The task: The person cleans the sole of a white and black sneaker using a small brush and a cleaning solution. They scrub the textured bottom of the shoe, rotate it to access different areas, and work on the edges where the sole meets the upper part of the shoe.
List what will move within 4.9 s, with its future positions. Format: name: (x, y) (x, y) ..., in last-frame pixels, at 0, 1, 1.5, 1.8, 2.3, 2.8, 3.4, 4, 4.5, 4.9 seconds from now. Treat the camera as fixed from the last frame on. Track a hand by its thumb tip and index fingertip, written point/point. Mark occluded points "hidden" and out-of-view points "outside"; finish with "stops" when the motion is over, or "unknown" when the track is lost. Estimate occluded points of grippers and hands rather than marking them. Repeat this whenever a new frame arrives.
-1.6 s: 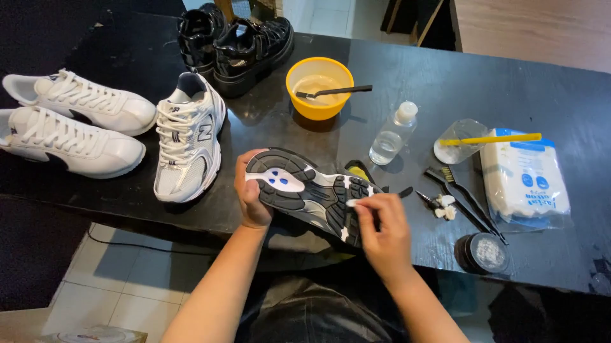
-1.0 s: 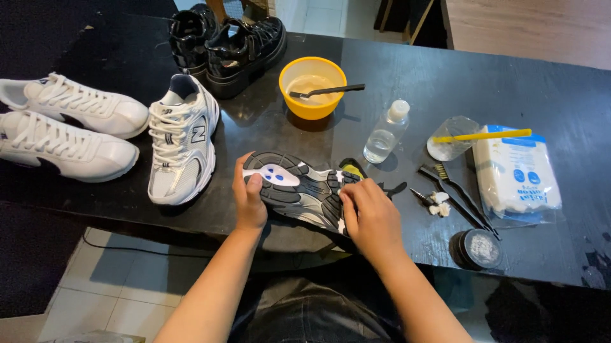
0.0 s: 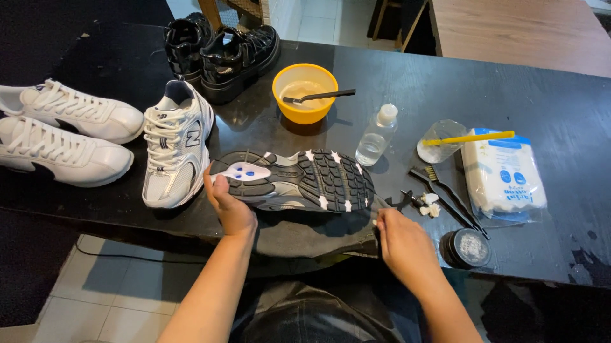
white sneaker with black tread sole: (291, 181) (311, 189) (314, 193) stops
small white cotton wad: (376, 223) (340, 185) (348, 207) (342, 184) (341, 184) (341, 183) (341, 184) (340, 184) (353, 174) (354, 202)
grey cloth with black trim: (310, 231) (321, 237) stops
left hand: (218, 180)/(216, 161) (267, 190)/(251, 160) (273, 202)/(257, 171) (274, 202)/(258, 171) (274, 203)/(259, 171) (273, 203)/(259, 172) (272, 202)/(258, 171) (273, 202)/(262, 172) stops
right hand: (381, 225)/(383, 226) (346, 191)/(344, 190) (353, 207)/(352, 210) (346, 189)/(345, 188) (348, 189)/(345, 190) (350, 188)/(348, 189) (347, 188)/(346, 188) (345, 189)/(343, 188) (358, 178)/(355, 178) (362, 202)/(359, 204)

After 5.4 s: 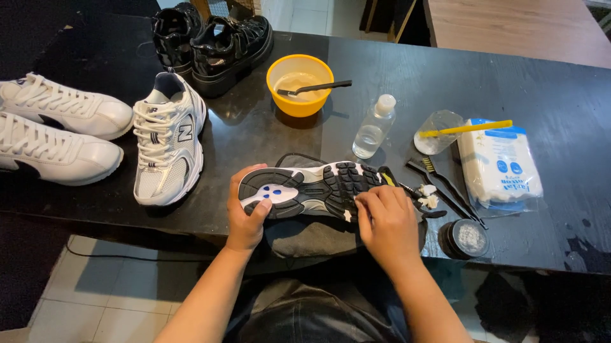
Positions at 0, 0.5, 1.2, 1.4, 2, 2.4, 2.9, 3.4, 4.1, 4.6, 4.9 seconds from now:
small white cotton wad: (356, 199) (352, 186) (353, 198) (357, 208) (358, 210) (348, 178) (356, 177) (359, 202) (360, 207) (360, 211) (366, 207)
right hand: (359, 201)/(360, 201) (355, 189)/(354, 189) (358, 200)/(357, 201) (363, 206)/(361, 209) (363, 212)/(361, 214) (351, 181)/(351, 181) (361, 180)/(361, 179) (364, 202)/(364, 204) (365, 209)/(362, 212) (365, 214)/(364, 214) (371, 209)/(367, 208)

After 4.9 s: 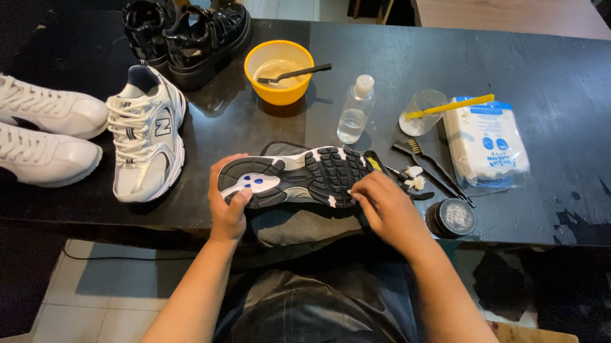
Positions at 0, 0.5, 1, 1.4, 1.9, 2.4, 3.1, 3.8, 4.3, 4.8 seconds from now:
small white cotton wad: (350, 192) (350, 193) (350, 197) (351, 203) (350, 204) (352, 200) (353, 196) (354, 194) (353, 196) (348, 172)
right hand: (356, 194)/(352, 193) (356, 193)/(351, 195) (355, 195)/(353, 200) (354, 203)/(354, 204) (353, 203)/(352, 202) (356, 201)/(353, 205) (358, 199)/(357, 200) (358, 196)/(358, 198) (355, 199)/(353, 200) (355, 179)/(349, 174)

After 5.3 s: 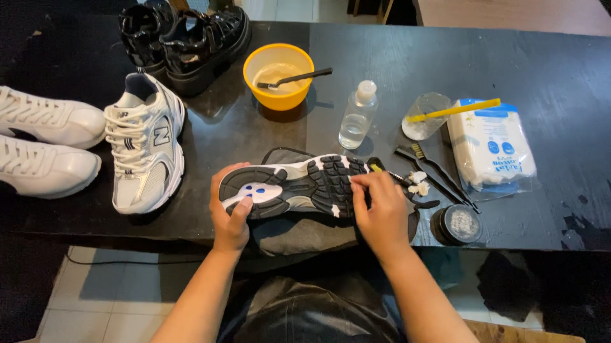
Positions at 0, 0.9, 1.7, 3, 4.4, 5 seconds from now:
small white cotton wad: (350, 179) (350, 170) (346, 158) (358, 169) (365, 199) (366, 196)
right hand: (356, 184)/(352, 183) (354, 170)/(355, 171) (352, 159)/(351, 160) (365, 170)/(361, 171) (370, 202)/(367, 203) (370, 197)/(369, 199)

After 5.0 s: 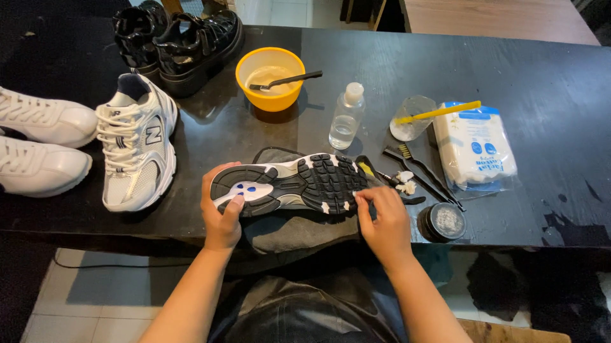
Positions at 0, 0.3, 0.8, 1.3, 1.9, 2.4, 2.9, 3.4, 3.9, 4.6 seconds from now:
small white cotton wad: (355, 194) (359, 182) (360, 186) (362, 184) (361, 180) (361, 183) (360, 181) (360, 174) (364, 186) (366, 191)
right hand: (359, 196)/(358, 198) (364, 183)/(363, 185) (364, 188)/(365, 190) (366, 188)/(367, 188) (367, 184)/(365, 185) (365, 185)/(363, 185) (365, 184)/(363, 184) (364, 176)/(364, 178) (368, 188)/(369, 190) (370, 192)/(371, 193)

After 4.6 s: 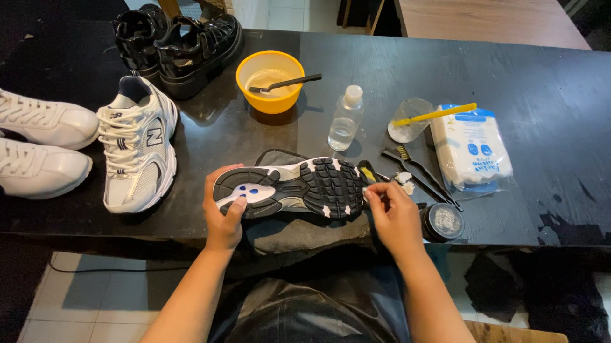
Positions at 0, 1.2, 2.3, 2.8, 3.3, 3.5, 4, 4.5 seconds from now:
small white cotton wad: (365, 191) (364, 201) (362, 203) (357, 194) (357, 190) (361, 204) (360, 207) (356, 203)
right hand: (369, 192)/(370, 193) (370, 204)/(369, 205) (367, 206)/(366, 206) (363, 197)/(362, 198) (361, 192)/(360, 191) (367, 205)/(365, 206) (364, 210)/(361, 210) (361, 204)/(359, 205)

